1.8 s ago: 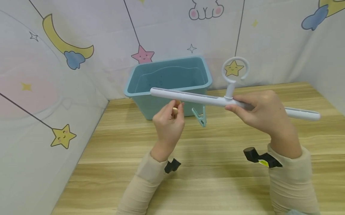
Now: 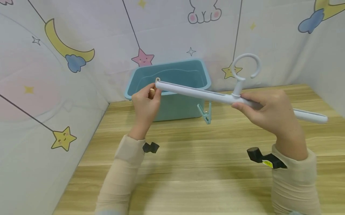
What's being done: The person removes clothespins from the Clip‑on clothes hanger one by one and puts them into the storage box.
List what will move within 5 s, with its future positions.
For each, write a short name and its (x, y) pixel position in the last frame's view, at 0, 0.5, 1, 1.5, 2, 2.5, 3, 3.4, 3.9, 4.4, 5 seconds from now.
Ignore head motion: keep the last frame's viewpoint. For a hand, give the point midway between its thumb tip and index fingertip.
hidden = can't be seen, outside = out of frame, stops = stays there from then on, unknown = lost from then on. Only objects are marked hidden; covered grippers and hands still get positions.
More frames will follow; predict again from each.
pale yellow clothespin: (154, 89) (154, 81) (156, 77) (156, 77) (158, 79) (162, 81) hidden hidden hidden hidden hidden
left hand: (157, 88) (157, 80) (158, 77) (159, 76) (161, 79) (163, 82) (163, 83) (161, 84) (164, 88) (172, 96) (177, 102)

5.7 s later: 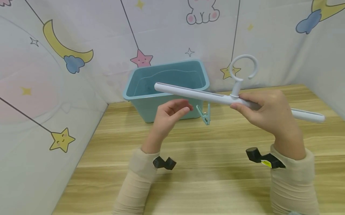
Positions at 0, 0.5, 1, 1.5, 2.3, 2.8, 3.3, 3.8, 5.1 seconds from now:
white clip-on clothes hanger: (234, 100) (234, 100) (231, 101) (229, 103) (228, 103) (227, 104) (226, 104) (225, 105) (223, 105)
teal clothespin: (205, 116) (205, 116) (203, 117) (202, 119) (201, 119) (199, 119) (198, 119) (196, 119) (191, 116)
left hand: (186, 107) (191, 108) (196, 109) (202, 111) (202, 115) (201, 115) (200, 115) (200, 113) (197, 111)
right hand: (230, 104) (230, 104) (227, 105) (225, 107) (224, 107) (223, 107) (222, 107) (221, 108) (219, 109)

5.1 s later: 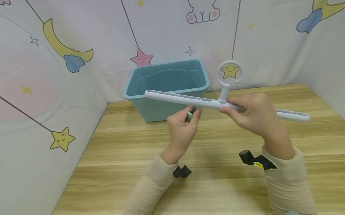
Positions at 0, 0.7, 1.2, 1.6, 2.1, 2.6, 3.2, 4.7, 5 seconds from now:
white clip-on clothes hanger: (223, 105) (222, 104) (221, 103) (223, 102) (227, 99) (230, 98) stops
teal clothespin: (191, 115) (192, 115) (190, 114) (189, 113) (182, 110) (168, 104) (159, 95) (159, 77) (158, 77)
left hand: (197, 111) (192, 109) (192, 107) (193, 106) (185, 104) (171, 98) (164, 91) (160, 76) (159, 77)
right hand: (219, 108) (218, 109) (217, 106) (219, 104) (223, 103) (227, 103) stops

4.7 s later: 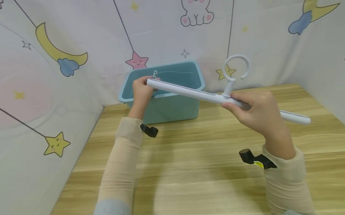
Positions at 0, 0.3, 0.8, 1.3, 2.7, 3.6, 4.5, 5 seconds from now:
white clip-on clothes hanger: (226, 99) (226, 100) (226, 100) (222, 102) (219, 119) (213, 132) (206, 142) (206, 146)
left hand: (155, 78) (154, 79) (154, 82) (155, 83) (153, 89) (168, 117) (170, 126) (172, 129)
right hand: (223, 105) (222, 105) (222, 105) (218, 105) (214, 121) (210, 134) (205, 143) (204, 147)

